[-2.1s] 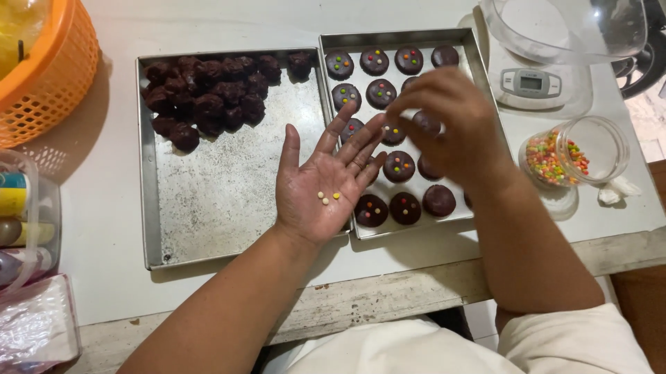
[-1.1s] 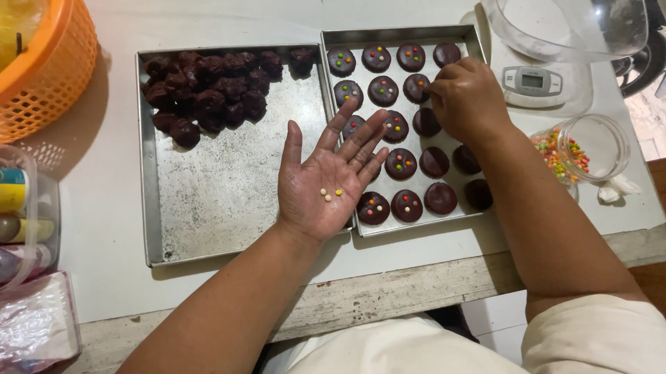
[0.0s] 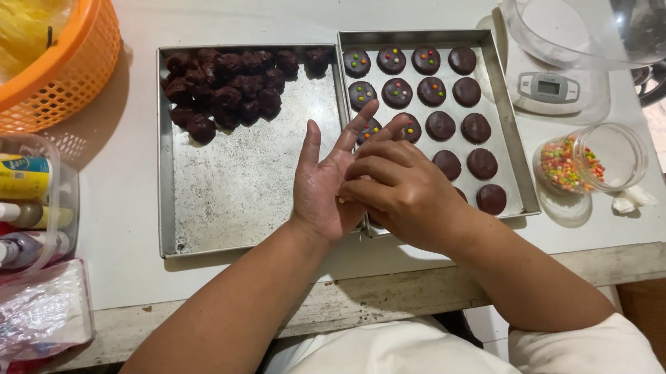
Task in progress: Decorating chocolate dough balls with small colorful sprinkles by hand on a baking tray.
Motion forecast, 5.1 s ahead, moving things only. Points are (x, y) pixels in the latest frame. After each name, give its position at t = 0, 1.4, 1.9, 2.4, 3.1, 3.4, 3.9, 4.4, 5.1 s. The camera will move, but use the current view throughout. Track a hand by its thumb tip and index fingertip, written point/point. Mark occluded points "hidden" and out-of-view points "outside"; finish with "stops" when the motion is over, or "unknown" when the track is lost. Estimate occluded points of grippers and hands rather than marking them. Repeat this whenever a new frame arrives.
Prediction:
left hand: (312, 119)/(376, 105) (311, 124)/(370, 107) (315, 124)/(371, 109) (315, 124)/(371, 107) (312, 123)/(369, 105) (312, 120)/(368, 104) (318, 118)/(375, 103) (327, 120)/(384, 106) (335, 121)/(384, 105)
right hand: (349, 190)/(342, 191) (437, 87)/(444, 85) (444, 92)/(438, 98) (445, 92)/(435, 92) (574, 165)/(567, 166) (589, 165)/(578, 166) (599, 144)/(600, 135) (390, 189)/(343, 185) (379, 185)/(342, 190)

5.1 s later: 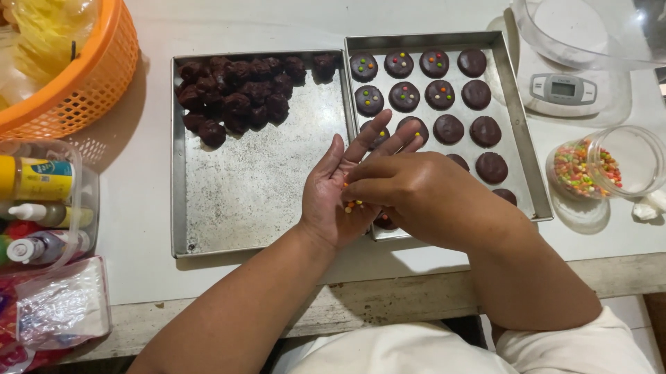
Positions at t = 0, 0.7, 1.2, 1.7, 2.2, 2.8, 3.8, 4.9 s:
handful of colorful sprinkles: (352, 204) (355, 190) (355, 192) (355, 192) (352, 192) (353, 191) (351, 205) (355, 190)
left hand: (341, 132)/(391, 115) (334, 129)/(388, 115) (332, 132)/(388, 117) (330, 132)/(386, 117) (327, 131)/(382, 118) (328, 130)/(385, 116) (345, 134)/(392, 122) (341, 128)/(395, 118)
right hand: (386, 197)/(348, 202) (479, 130)/(449, 123) (616, 177)/(608, 187) (590, 181)/(582, 174) (606, 172)/(597, 173) (613, 171)/(606, 162) (386, 194)/(357, 202) (389, 169)/(373, 178)

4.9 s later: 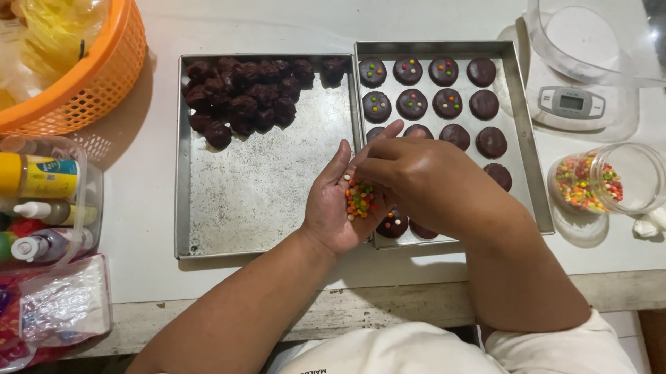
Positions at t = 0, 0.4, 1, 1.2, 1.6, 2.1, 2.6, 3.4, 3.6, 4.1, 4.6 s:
left hand: (348, 135)/(403, 126) (346, 136)/(400, 123) (345, 136)/(396, 123) (345, 137)/(396, 123) (345, 138)/(396, 124) (345, 137)/(396, 125) (342, 137)/(395, 125) (340, 134)/(393, 122) (341, 133)/(397, 120) (341, 133)/(399, 122) (333, 130)/(391, 115)
right hand: (394, 177)/(378, 186) (395, 176)/(377, 183) (500, 70)/(497, 66) (504, 66)/(499, 63) (495, 59)/(498, 63) (499, 59)/(501, 65) (501, 73)/(491, 63) (399, 157)/(385, 155) (386, 179)/(369, 174) (385, 182)/(369, 181) (386, 194)/(379, 194)

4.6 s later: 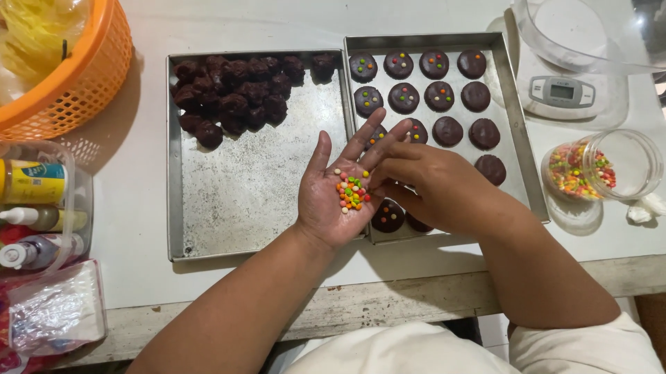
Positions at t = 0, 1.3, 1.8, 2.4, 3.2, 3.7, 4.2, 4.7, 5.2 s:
right hand: (381, 192)/(374, 191) (492, 50)/(489, 49) (479, 54)/(487, 59) (487, 59)/(477, 54) (471, 65)/(461, 58) (384, 172)/(373, 171) (387, 162)/(386, 165) (487, 60)/(492, 58) (484, 62)/(489, 62)

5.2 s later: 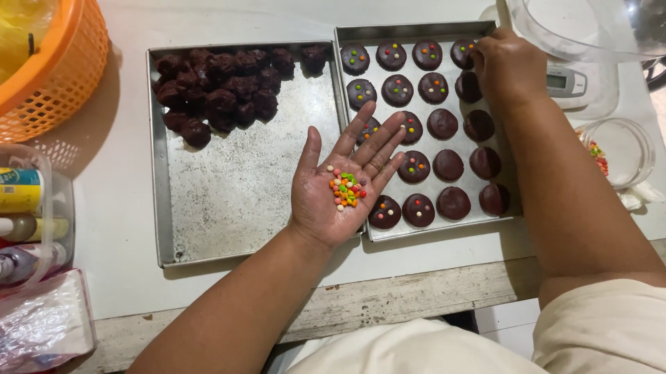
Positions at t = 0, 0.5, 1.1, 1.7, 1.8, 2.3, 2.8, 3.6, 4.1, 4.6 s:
left hand: (315, 124)/(372, 104) (314, 124)/(372, 104) (315, 123)/(375, 104) (325, 126)/(388, 113) (325, 126)/(387, 113) (329, 128)/(388, 116) (319, 125)/(379, 110) (307, 118)/(363, 100) stops
right hand: (474, 51)/(479, 51) (487, 61)/(471, 52) (460, 76)/(455, 68) (371, 183)/(361, 180) (372, 181)/(361, 181) (376, 181)/(363, 186) (423, 137)/(426, 131) (442, 112)/(447, 117) (453, 125)/(436, 118) (409, 156)/(398, 149)

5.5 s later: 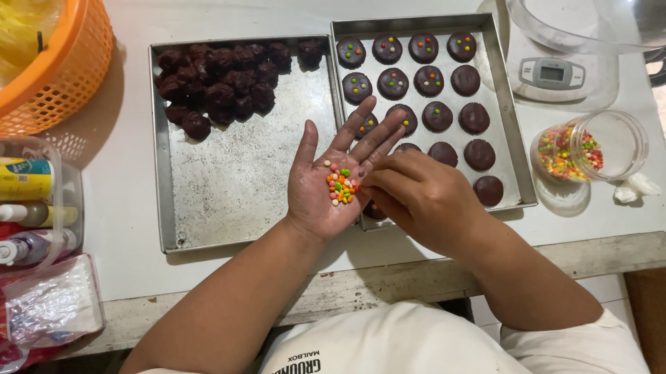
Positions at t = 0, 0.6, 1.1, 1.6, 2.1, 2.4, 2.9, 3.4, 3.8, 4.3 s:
right hand: (367, 186)/(367, 178) (460, 111)/(461, 109) (451, 117)/(454, 115) (466, 123)/(454, 119) (477, 110)/(463, 104) (409, 167)/(394, 160) (370, 184)/(363, 181) (365, 182)/(353, 183) (367, 183)/(359, 189) (368, 185)/(356, 192)

